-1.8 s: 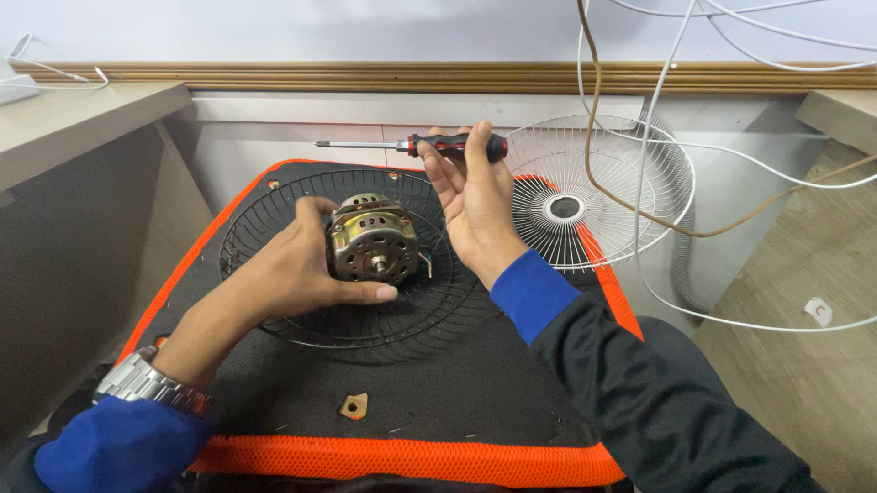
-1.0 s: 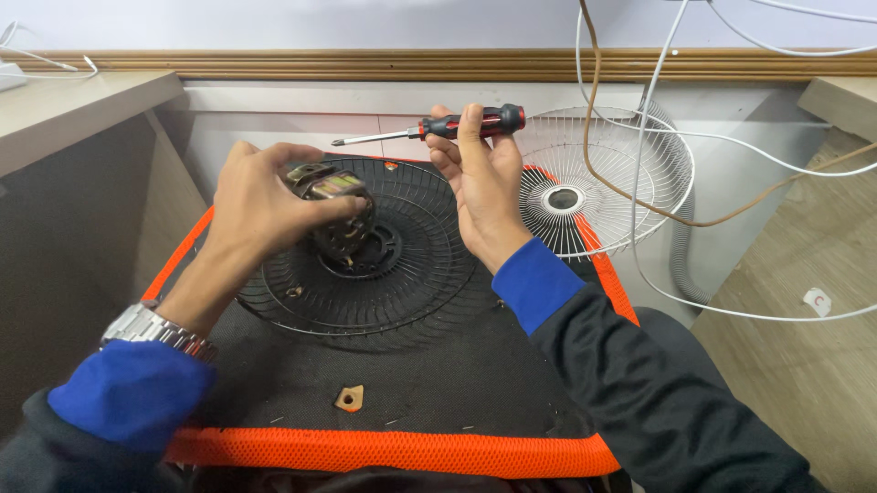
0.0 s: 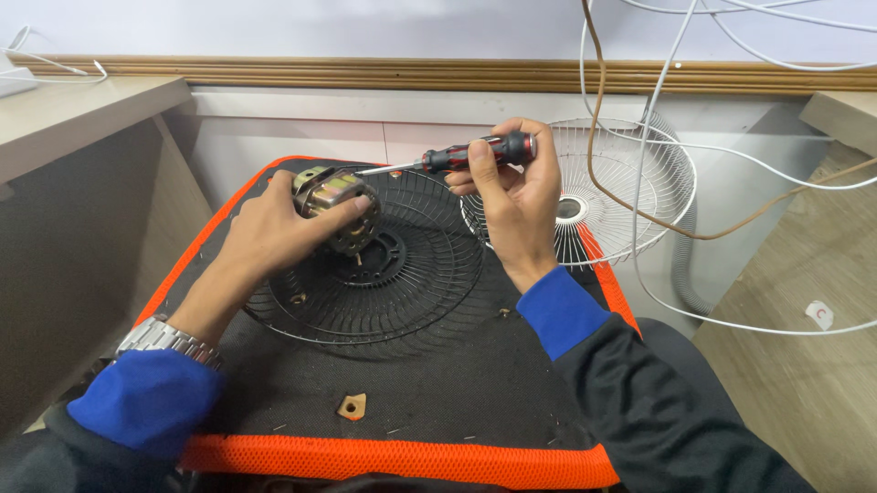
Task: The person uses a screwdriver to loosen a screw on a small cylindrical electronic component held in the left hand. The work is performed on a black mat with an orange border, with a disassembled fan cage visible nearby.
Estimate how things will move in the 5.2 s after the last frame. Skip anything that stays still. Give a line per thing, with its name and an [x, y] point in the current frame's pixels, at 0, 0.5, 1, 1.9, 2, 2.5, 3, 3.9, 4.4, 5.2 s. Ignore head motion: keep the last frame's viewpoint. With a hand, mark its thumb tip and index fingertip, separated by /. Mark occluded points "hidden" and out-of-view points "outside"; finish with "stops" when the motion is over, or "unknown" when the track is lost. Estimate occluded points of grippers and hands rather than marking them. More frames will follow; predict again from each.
black and red screwdriver: [452, 157] [435, 142] [394, 131] [416, 143] [413, 143] [409, 141] [386, 134] [391, 131] [402, 125] [396, 118]
left hand: [360, 207]/[295, 191] [339, 189]/[327, 175] [327, 188]/[320, 173] [325, 187]/[326, 170] [327, 185]/[321, 166] [329, 185]/[320, 169] [327, 185]/[323, 169] [330, 189]/[316, 165] [329, 186]/[316, 166] [328, 188]/[308, 167]
right hand: [476, 144]/[494, 133] [443, 133]/[469, 113] [383, 118]/[417, 98] [419, 135]/[449, 109] [412, 133]/[442, 108] [400, 130]/[433, 101] [387, 142]/[408, 92] [378, 134]/[411, 71] [396, 127]/[438, 71] [377, 107]/[429, 53]

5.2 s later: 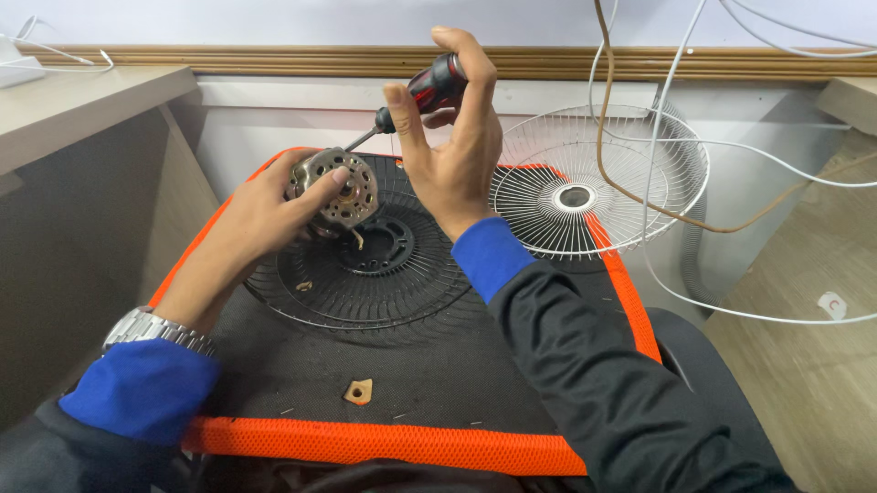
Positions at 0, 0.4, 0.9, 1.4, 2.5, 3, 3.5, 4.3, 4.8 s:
cylindrical metal fan motor: [336, 189] [335, 192] [338, 209] [335, 194] [329, 191] stops
black and red screwdriver: [407, 105] [401, 110] [423, 98] [408, 107] [417, 139] [423, 137] [422, 137] [425, 133] [411, 143]
left hand: [337, 176]/[317, 156] [337, 177]/[320, 155] [349, 208]/[341, 160] [339, 190]/[326, 151] [335, 182]/[305, 156] stops
right hand: [388, 93]/[442, 38] [381, 110]/[428, 52] [406, 83]/[464, 29] [411, 110]/[451, 63] [430, 136]/[455, 90] [430, 126]/[469, 78] [434, 122]/[464, 85] [423, 125]/[469, 82] [408, 141]/[448, 93]

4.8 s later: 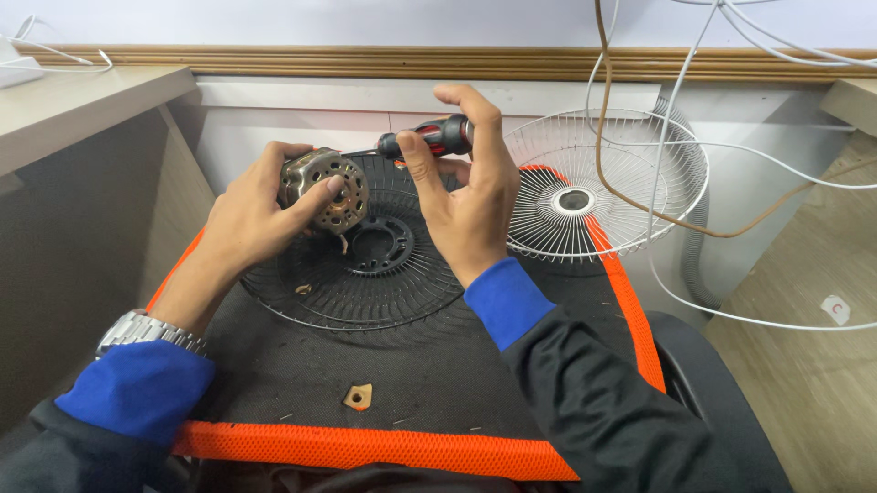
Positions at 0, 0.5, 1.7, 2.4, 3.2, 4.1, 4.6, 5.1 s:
right hand: [405, 140]/[445, 92] [413, 135]/[452, 85] [438, 122]/[479, 62] [434, 120]/[467, 81] [428, 126]/[474, 76] [436, 125]/[481, 64] [433, 130]/[471, 72] [432, 128]/[465, 73]

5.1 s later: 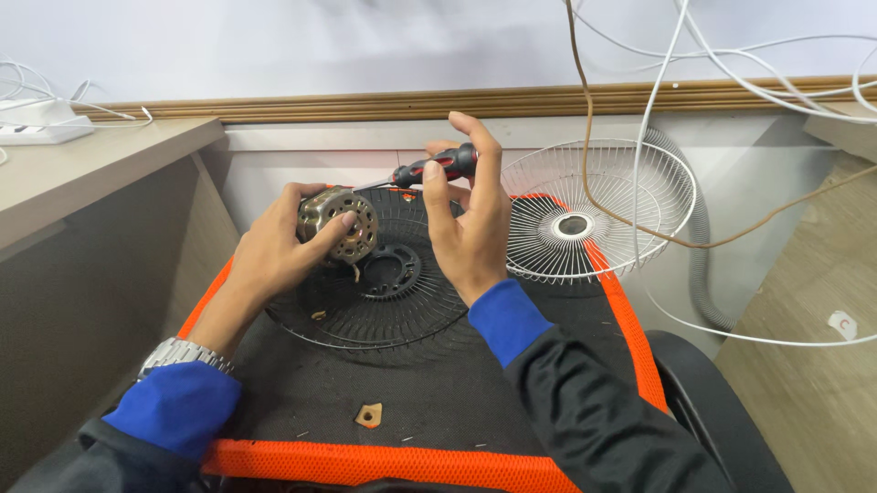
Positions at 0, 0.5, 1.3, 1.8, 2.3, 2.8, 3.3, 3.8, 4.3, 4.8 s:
right hand: [431, 167]/[458, 118] [431, 167]/[458, 131] [435, 172]/[470, 114] [431, 170]/[477, 113] [424, 170]/[470, 116] [436, 164]/[467, 119] [431, 164]/[464, 122] [435, 165]/[460, 131] [420, 171]/[443, 137] [421, 163]/[432, 145]

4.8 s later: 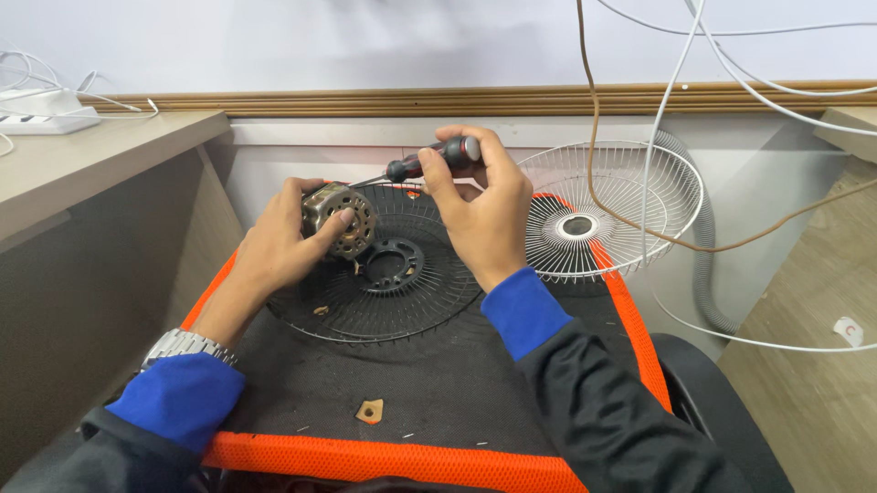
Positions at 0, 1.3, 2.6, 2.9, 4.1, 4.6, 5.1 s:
black and red screwdriver: [414, 166] [421, 143] [420, 159] [418, 152] [413, 169] [427, 168] [428, 171]
right hand: [427, 158]/[439, 141] [489, 79]/[446, 106] [490, 107]/[452, 133] [489, 99]/[452, 128] [409, 169]/[426, 145] [438, 157]/[469, 121] [451, 155]/[477, 123]

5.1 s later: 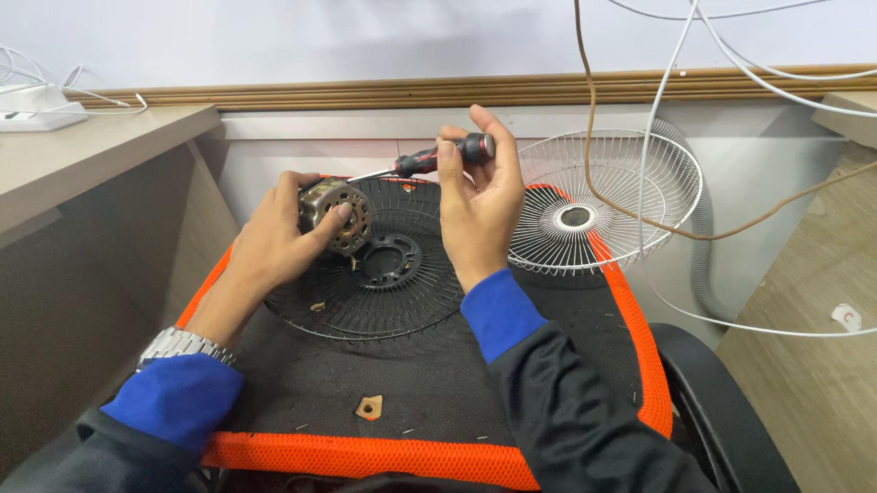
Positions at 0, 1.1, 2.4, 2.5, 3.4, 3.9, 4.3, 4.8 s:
black and red screwdriver: [422, 162] [432, 166] stops
left hand: [344, 209]/[309, 179] [346, 214]/[308, 179] [348, 219]/[323, 179] [352, 222]/[325, 186] [357, 213]/[328, 182] stops
right hand: [446, 144]/[472, 111] [465, 150]/[483, 121] [473, 149]/[487, 132] [477, 153]/[488, 138] [466, 147]/[492, 122] [458, 150]/[488, 118] [462, 146]/[483, 127] [465, 149]/[486, 131]

